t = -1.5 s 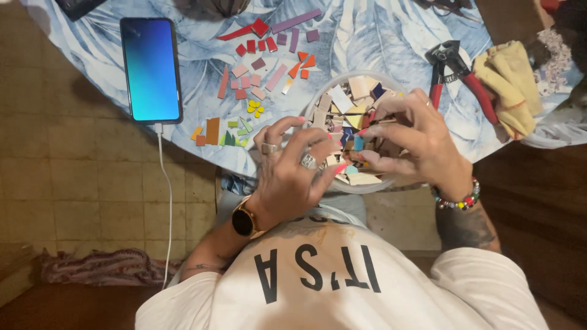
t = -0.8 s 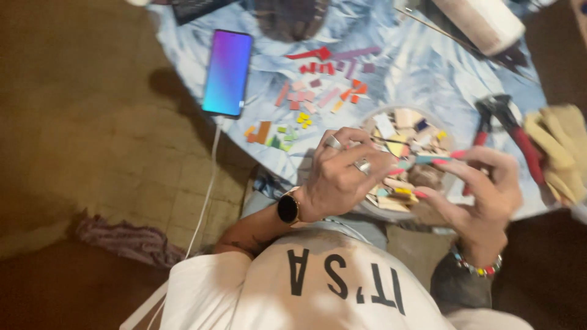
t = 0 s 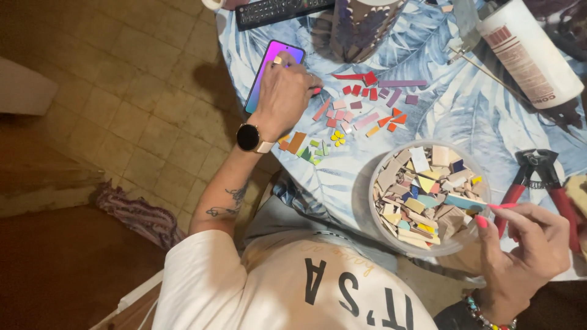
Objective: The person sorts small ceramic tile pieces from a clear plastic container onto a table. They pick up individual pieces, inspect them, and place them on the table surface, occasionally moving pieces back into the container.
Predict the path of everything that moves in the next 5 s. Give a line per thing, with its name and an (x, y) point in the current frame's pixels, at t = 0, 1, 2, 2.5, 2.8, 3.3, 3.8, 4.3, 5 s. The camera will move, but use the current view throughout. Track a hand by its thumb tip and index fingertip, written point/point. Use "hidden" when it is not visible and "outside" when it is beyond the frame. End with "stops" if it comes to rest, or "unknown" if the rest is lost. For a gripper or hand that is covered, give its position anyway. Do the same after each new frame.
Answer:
long light blue tile strip: (466, 204) (459, 192) (467, 197) (467, 197) (467, 197) (467, 197) hidden hidden hidden
left hand: (312, 83)/(319, 82) (382, 175)/(385, 174) (386, 181)/(394, 179) (381, 180)/(386, 172) (371, 174)/(373, 175) (375, 181)/(378, 179) (375, 179)/(377, 173) (358, 179)/(363, 176) (362, 175)/(366, 161)
right hand: (481, 209)/(497, 205) (461, 199)/(470, 190) (462, 231)/(463, 225) (394, 186)/(394, 168) (411, 202)/(402, 182) (443, 228)/(424, 209) (434, 205)/(437, 190) (398, 208)/(393, 174) (413, 223)/(409, 198)

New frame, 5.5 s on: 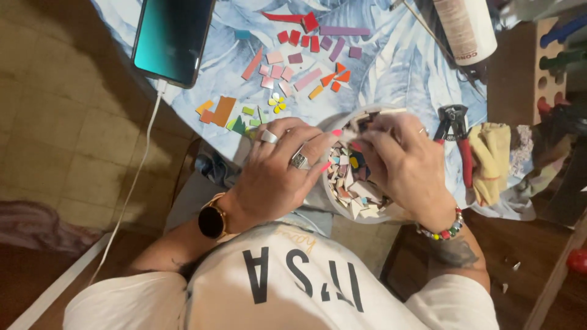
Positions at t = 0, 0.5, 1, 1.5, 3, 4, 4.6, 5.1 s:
left hand: (326, 157)/(331, 137) (325, 153)/(328, 136) (326, 156)/(333, 134) (344, 173)/(345, 139) (370, 169)/(399, 134) (383, 150)/(369, 141) (363, 156)/(363, 140) (377, 170)/(367, 156)
right hand: (360, 141)/(367, 135) (393, 177)/(395, 153) (387, 145)/(393, 140) (367, 173)/(363, 146) (411, 159)/(406, 149) (396, 120)/(404, 110) (386, 128)/(387, 121) (381, 131)/(387, 129)

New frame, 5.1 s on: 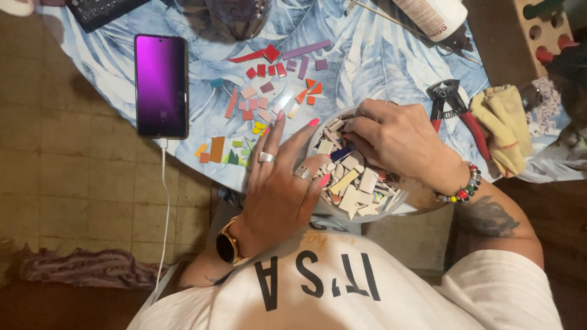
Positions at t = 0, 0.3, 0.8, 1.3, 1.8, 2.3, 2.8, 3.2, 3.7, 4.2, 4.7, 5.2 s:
small purple tile piece: hidden hidden hidden (353, 139) (350, 139) (310, 68) (314, 74) stops
left hand: (321, 178)/(327, 163) (328, 186)/(322, 151) (328, 187)/(311, 198) (357, 156)/(352, 138) (356, 160)/(353, 140) (302, 168)/(303, 153) (318, 174)/(317, 155) (341, 135)/(367, 126) (381, 136)/(374, 128) (410, 142)/(404, 131) (411, 134)/(405, 136) (404, 145)/(402, 145)
right hand: (347, 132)/(354, 128) (352, 137)/(351, 134) (352, 133)/(349, 129) (355, 151)/(358, 133) (361, 145)/(364, 121) (317, 65)/(319, 65) (344, 65)/(342, 49) (437, 143)/(437, 137) (435, 160)/(436, 162) (434, 156)/(433, 153) (418, 156)/(422, 152) (419, 157)/(421, 152)

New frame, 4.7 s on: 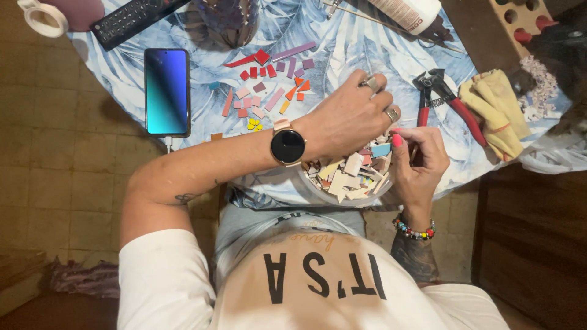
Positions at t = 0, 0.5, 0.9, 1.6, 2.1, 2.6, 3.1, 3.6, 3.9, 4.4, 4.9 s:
salmon pink square tile piece: hidden hidden hidden hidden hidden (346, 73) (253, 88) hidden hidden hidden (214, 97)
left hand: (381, 113)/(377, 116) (374, 122)/(374, 123) (339, 128)/(340, 131) (367, 150)/(365, 155) (365, 151)/(363, 156) (338, 90)/(347, 80) (245, 95)/(253, 83) (208, 77)/(212, 69) (211, 93)/(211, 92) (257, 100)/(255, 88) (355, 121)/(355, 113)
right hand: (391, 134)/(396, 130) (393, 134)/(395, 131) (390, 133)/(391, 131) (392, 136)/(395, 134) (398, 139)/(394, 133) (401, 140)/(392, 133) (397, 139)/(388, 133) (396, 137)/(389, 131) (395, 137)/(388, 131) (400, 138)/(390, 132) (418, 138)/(414, 133)

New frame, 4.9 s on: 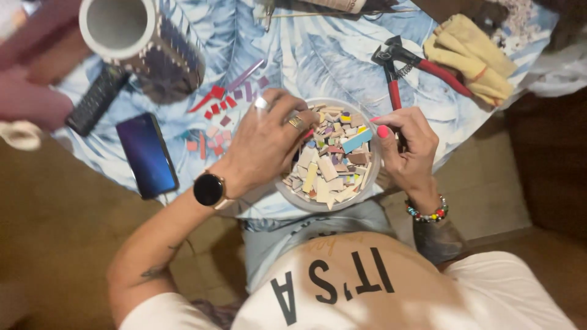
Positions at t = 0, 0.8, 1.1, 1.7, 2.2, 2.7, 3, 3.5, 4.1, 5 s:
clear plastic container of tile pieces: (327, 154) (327, 154) (327, 154) (317, 152) (315, 156) (320, 160) (319, 163) (323, 166) (322, 166) (305, 173)
left hand: (312, 130)/(310, 121) (314, 131)/(318, 126) (302, 154)/(309, 140) (268, 155)/(248, 121) (256, 160)/(261, 127) (259, 167)/(261, 129) (261, 173)/(266, 135) (263, 178)/(261, 140) (258, 178)/(262, 141) (246, 193)/(242, 153)
right hand: (380, 125)/(377, 119) (373, 121)/(370, 117) (384, 115)/(379, 106) (328, 108)/(320, 90) (297, 128)/(290, 133) (303, 160)/(306, 169) (309, 141)/(302, 149) (308, 180)/(311, 185) (321, 149)/(315, 157) (307, 164)/(300, 162)

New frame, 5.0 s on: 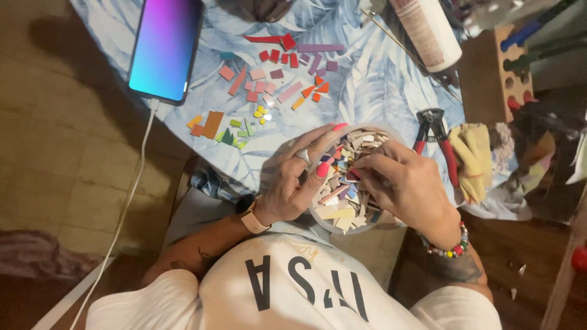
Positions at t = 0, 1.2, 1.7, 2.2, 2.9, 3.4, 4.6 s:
clear plastic container of tile pieces: (355, 179) (362, 179) (366, 181) (377, 186) (373, 189) (377, 206) (372, 204)
small pink tile piece: hidden hidden (365, 166) (407, 172) hidden hidden (272, 93)
left hand: (327, 170)/(341, 128) (333, 171)/(346, 128) (334, 173)/(348, 130) (338, 183)/(350, 138) (335, 181)/(346, 137) (335, 199)/(344, 151) (333, 197)/(345, 152)
right hand: (364, 173)/(361, 167) (339, 170)/(336, 162) (369, 169)/(372, 165) (375, 166)/(414, 171) (379, 150)/(384, 141) (271, 71)/(258, 70) (427, 186)/(424, 185)

